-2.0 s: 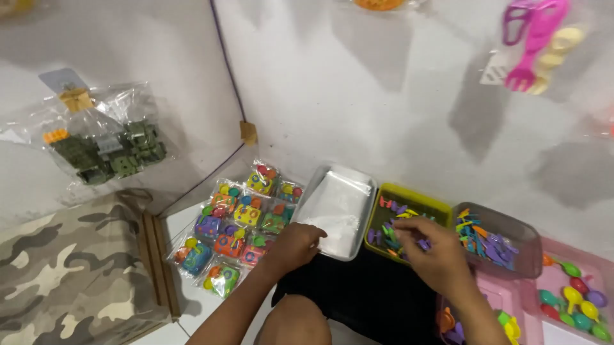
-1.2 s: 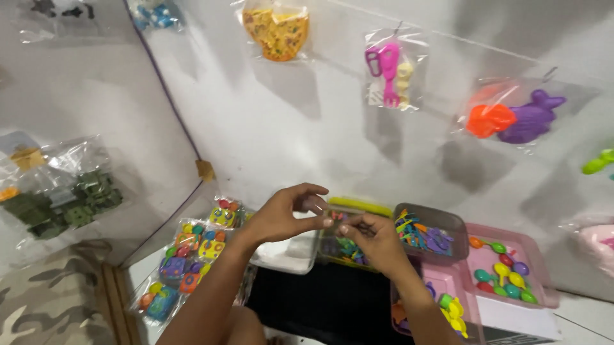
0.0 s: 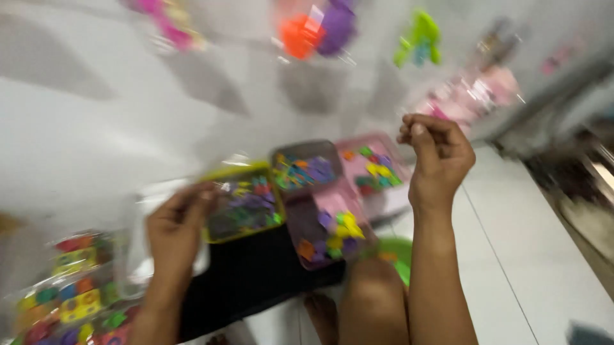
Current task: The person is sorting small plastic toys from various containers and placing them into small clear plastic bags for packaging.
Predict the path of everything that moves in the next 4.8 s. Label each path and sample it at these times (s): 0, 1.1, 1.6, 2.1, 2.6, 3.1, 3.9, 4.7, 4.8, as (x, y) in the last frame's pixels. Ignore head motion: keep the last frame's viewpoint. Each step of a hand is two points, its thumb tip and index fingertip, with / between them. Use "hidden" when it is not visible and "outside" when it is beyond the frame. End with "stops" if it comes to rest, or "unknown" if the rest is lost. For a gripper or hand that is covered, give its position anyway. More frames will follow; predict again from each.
small clear plastic bag: (235, 196) (254, 192) (252, 198) (238, 202) (239, 205) (243, 203) (227, 198) (253, 211) (252, 210)
red toy stove with blue burners: hidden hidden (415, 221) (268, 149) (243, 169) (244, 173) (254, 195) (257, 222) (259, 223)
left hand: (208, 194)/(207, 183) (230, 184)/(234, 180) (236, 189)/(237, 182) (215, 191)/(216, 182) (207, 192)/(212, 181) (218, 192)/(222, 185) (201, 186)/(200, 176) (225, 194)/(228, 179) (224, 197)/(226, 190)
right hand: (417, 126)/(417, 120) (375, 278)/(379, 270) (432, 226)/(432, 224) (289, 135)/(286, 122) (262, 157)/(258, 146) (249, 173)/(257, 149) (257, 183)/(242, 165) (244, 214)/(248, 220) (248, 215)/(250, 220)

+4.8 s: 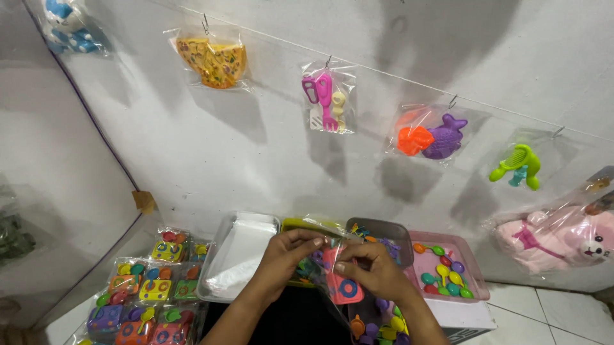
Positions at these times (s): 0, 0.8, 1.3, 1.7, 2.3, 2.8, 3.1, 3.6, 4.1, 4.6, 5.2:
small clear plastic bag: (336, 264) (341, 271) (343, 270) (343, 283) (323, 292) (324, 289) (318, 278) (316, 269) (320, 265) (321, 262) (330, 261)
red toy stove with blue burners: (342, 276) (359, 232) (351, 247) (350, 257) (346, 255) (325, 267) (323, 254) (322, 251) (327, 250) (320, 286) (326, 287)
left hand: (322, 243)/(324, 238) (337, 260)/(338, 258) (335, 252)/(338, 259) (332, 253)/(339, 258) (328, 245)/(328, 238) (318, 244)/(325, 240) (310, 234)/(312, 227) (305, 226)/(315, 224) (317, 236)/(316, 218) (318, 244)/(320, 229) (321, 242)/(322, 231)
right hand: (335, 265)/(335, 270) (364, 233)/(371, 208) (356, 245)/(352, 220) (354, 247)/(346, 224) (336, 256)/(340, 223) (325, 243)/(325, 240) (337, 235)/(339, 222) (342, 233)/(340, 226) (335, 236)/(335, 234) (342, 231)/(341, 231) (345, 240)/(351, 234)

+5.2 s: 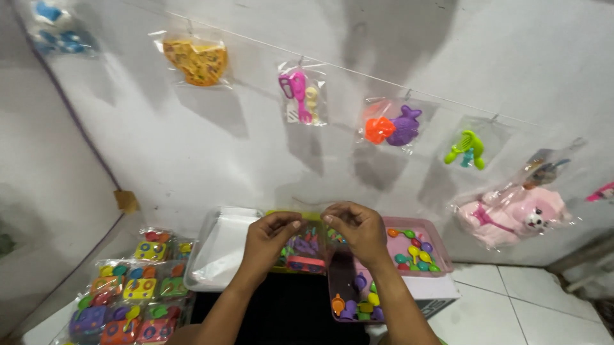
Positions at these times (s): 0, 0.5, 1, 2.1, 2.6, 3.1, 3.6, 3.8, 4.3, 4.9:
small clear plastic bag: (309, 240) (295, 231) (285, 218) (288, 216) (283, 217) (289, 221) (300, 217) (305, 217) (297, 214) (284, 210)
red toy stove with blue burners: (306, 263) (284, 255) (274, 244) (279, 240) (275, 241) (278, 246) (291, 241) (296, 244) (290, 241) (276, 243)
blue toy utensil set: hidden hidden hidden hidden hidden hidden hidden (344, 230) (358, 204) (333, 199)
left hand: (300, 223)/(301, 214) (282, 215)/(282, 208) (270, 204)/(270, 198) (271, 205)/(272, 199) (266, 208)/(268, 203) (275, 210)/(278, 207) (288, 207)/(291, 203) (293, 204)/(296, 201) (285, 203)/(287, 200) (275, 202)/(262, 199)
right hand: (321, 220)/(326, 214) (369, 206)/(354, 207) (320, 227)/(319, 226) (303, 242)/(296, 235) (339, 240)/(338, 242) (346, 241)/(342, 242) (346, 234)/(346, 237) (353, 231)/(349, 229) (356, 209)/(357, 198) (335, 200)/(337, 182)

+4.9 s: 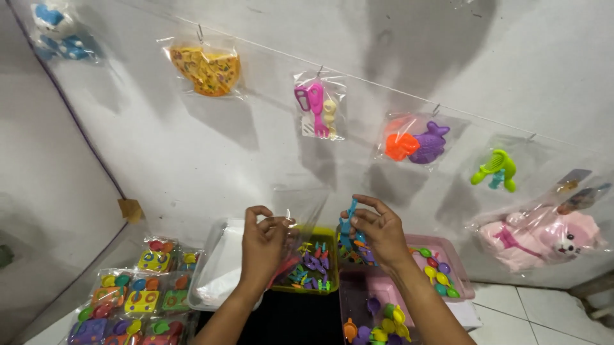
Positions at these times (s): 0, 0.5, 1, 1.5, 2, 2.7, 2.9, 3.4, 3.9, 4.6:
small clear plastic bag: (296, 230) (309, 239) (313, 240) (314, 248) (315, 246) (320, 263) (311, 262) (317, 254) (318, 256) (323, 258)
red toy stove with blue burners: (286, 266) (300, 273) (299, 270) (307, 273) (311, 273) (313, 290) (303, 296) (306, 281) stops
blue toy utensil set: (348, 218) (316, 230) (319, 239) (321, 242) (324, 236) (351, 221) (348, 224) stops
left hand: (286, 221)/(272, 218) (306, 229)/(310, 223) (313, 231)/(309, 240) (319, 237)/(317, 244) (316, 234)/(318, 236) (318, 242)/(321, 239) (318, 240)/(321, 239) (321, 244)/(322, 240) (322, 247)/(323, 245) (324, 248)/(326, 245)
right hand: (351, 220)/(353, 199) (323, 231)/(317, 223) (324, 235)/(325, 223) (325, 232)/(324, 221) (320, 234)/(319, 229) (354, 215)/(355, 210) (350, 217)/(354, 214) (348, 218)/(350, 215) (357, 212)/(362, 211) (353, 215)/(357, 213)

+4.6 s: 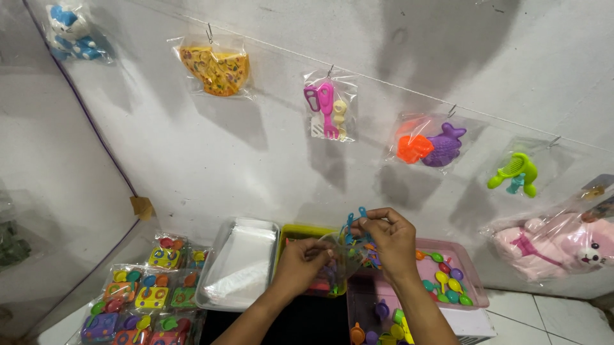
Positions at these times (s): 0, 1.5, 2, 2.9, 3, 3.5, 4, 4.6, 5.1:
small clear plastic bag: (331, 263) (332, 264) (334, 263) (328, 263) (328, 263) (322, 266) (325, 264) (323, 279) (322, 273)
red toy stove with blue burners: (318, 287) (325, 289) (321, 294) (316, 291) (316, 290) (315, 294) (319, 289) (310, 310) (313, 296)
blue toy utensil set: (354, 226) (351, 239) (357, 223) (350, 227) (348, 230) (341, 239) (352, 229) (352, 232) (337, 237)
left hand: (332, 252)/(334, 249) (334, 251)/(339, 247) (335, 254)/(339, 252) (331, 243)/(329, 250) (329, 241)/(329, 246) (325, 241)/(329, 243) (328, 246)/(333, 250) (324, 252)/(331, 246) (327, 252)/(330, 254)
right hand: (362, 219)/(366, 217) (349, 237)/(346, 226) (363, 218)/(364, 213) (356, 224)/(357, 222) (353, 226)/(355, 223) (343, 234)/(345, 230) (357, 225)/(358, 220) (359, 227)/(354, 218) (335, 252)/(338, 230)

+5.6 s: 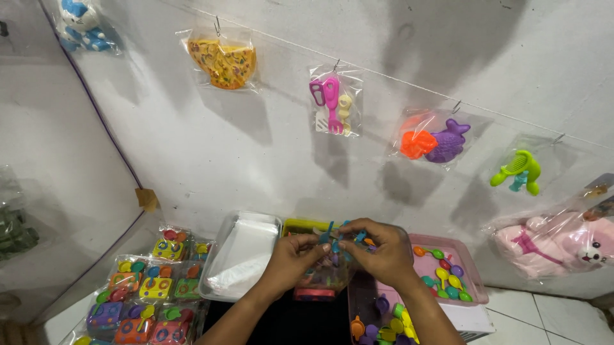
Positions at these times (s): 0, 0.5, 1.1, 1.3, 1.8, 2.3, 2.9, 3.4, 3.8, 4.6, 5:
small clear plastic bag: (322, 266) (324, 265) (330, 265) (330, 262) (326, 262) (324, 258) (325, 259) (332, 251) (325, 236) (324, 218) (327, 217)
red toy stove with blue burners: (315, 294) (313, 291) (322, 292) (320, 285) (314, 287) (314, 283) (321, 284) (327, 276) (328, 259) (326, 245) (325, 245)
blue toy utensil set: (340, 237) (345, 240) (348, 245) (346, 251) (344, 249) (339, 240) (324, 260) (326, 258) (325, 243) (326, 230) (328, 229)
left hand: (330, 246)/(333, 247) (326, 242)/(335, 242) (329, 244)/(335, 255) (329, 243)/(333, 259) (325, 238)/(335, 239) (317, 229)/(329, 225) (317, 227)/(327, 221) (333, 279)/(333, 254) (338, 257)/(339, 249) (334, 247)/(331, 249) (330, 242)/(331, 246)
right hand: (340, 242)/(341, 233) (342, 239)/(344, 228) (345, 240)/(340, 225) (345, 239)/(340, 233) (345, 239)/(340, 233) (348, 234)/(341, 228) (347, 233)/(343, 233) (363, 227)/(360, 218) (340, 254)/(338, 242) (345, 237)/(339, 227) (341, 234)/(337, 224)

